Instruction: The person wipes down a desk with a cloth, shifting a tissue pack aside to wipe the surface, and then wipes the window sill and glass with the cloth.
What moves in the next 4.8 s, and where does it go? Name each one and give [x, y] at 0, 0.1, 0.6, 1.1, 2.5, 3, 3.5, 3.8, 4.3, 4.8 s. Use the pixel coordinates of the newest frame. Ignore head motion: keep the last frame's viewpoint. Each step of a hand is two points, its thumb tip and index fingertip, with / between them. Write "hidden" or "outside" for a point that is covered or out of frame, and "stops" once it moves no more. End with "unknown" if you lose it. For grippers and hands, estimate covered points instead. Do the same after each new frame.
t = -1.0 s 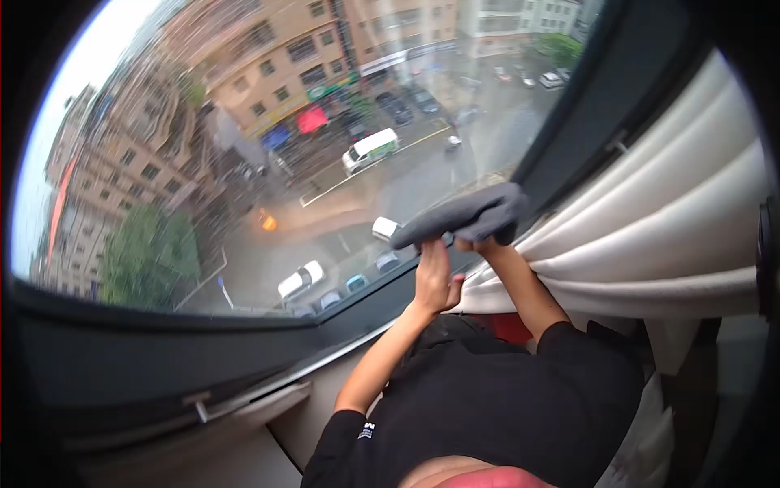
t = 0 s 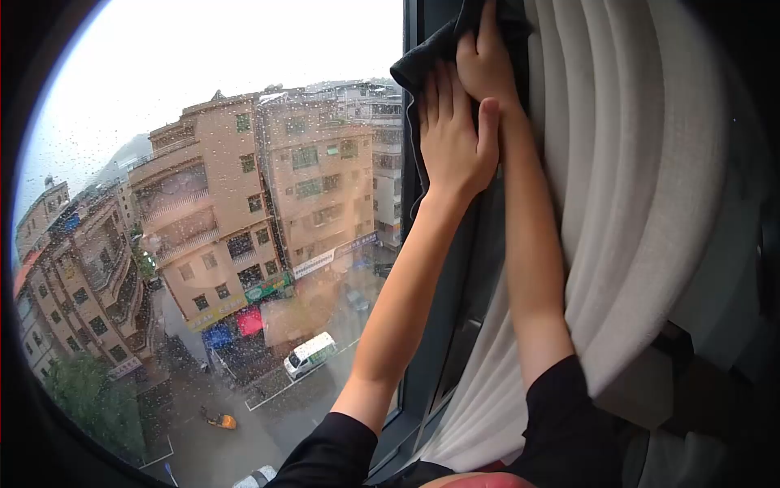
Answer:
dark gray cloth: [448, 51] [443, 70] [421, 386] [415, 375] [320, 232] [131, 220] hidden hidden [132, 308] [334, 235]
left hand: [489, 109]/[452, 72] [485, 128]/[449, 87] [426, 406]/[415, 380] [408, 409]/[378, 395] [317, 232]/[304, 195] unknown
right hand: [464, 32]/[490, 5] [461, 44]/[487, 13] [410, 374]/[423, 355] [403, 373]/[435, 365] [320, 185]/[342, 140] unknown

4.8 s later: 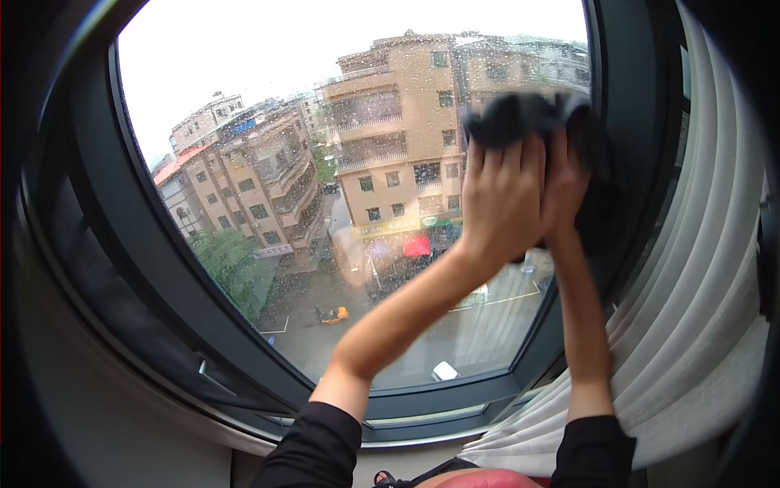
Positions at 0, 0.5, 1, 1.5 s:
dark gray cloth: [539, 140] [469, 374] [301, 161] [310, 363]
left hand: [559, 182]/[533, 134] [471, 386]/[460, 368] [260, 177]/[232, 147] [319, 388]/[311, 377]
right hand: [530, 147]/[547, 116] [460, 375]/[463, 366] [249, 149]/[259, 112] [304, 372]/[300, 350]

